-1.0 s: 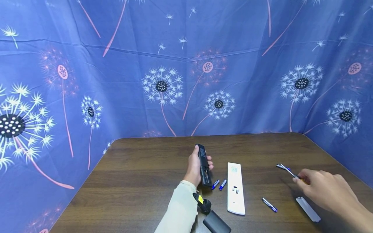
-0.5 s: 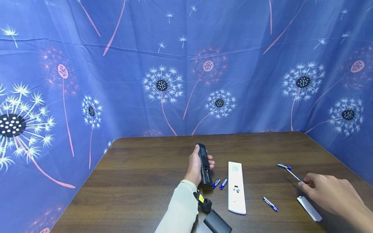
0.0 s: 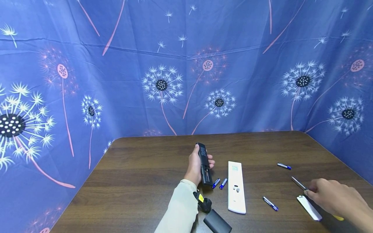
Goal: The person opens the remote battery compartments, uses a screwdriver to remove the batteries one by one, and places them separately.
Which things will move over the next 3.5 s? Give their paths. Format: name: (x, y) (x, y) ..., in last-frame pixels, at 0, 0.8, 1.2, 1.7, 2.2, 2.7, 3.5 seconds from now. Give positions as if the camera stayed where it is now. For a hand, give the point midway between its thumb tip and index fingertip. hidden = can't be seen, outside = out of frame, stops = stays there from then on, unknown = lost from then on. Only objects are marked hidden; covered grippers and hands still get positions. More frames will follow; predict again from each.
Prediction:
black remote control: (205, 164) (206, 166) (207, 166) (204, 169) (203, 173) (205, 181) (207, 189)
yellow-handled screwdriver: (314, 196) (317, 203) (328, 197) stops
left hand: (205, 148) (205, 149) (206, 150) (204, 153) (204, 155) (207, 161) (210, 168)
right hand: (314, 196) (314, 197) (306, 193) (295, 192) (293, 203) (292, 203) (285, 211)

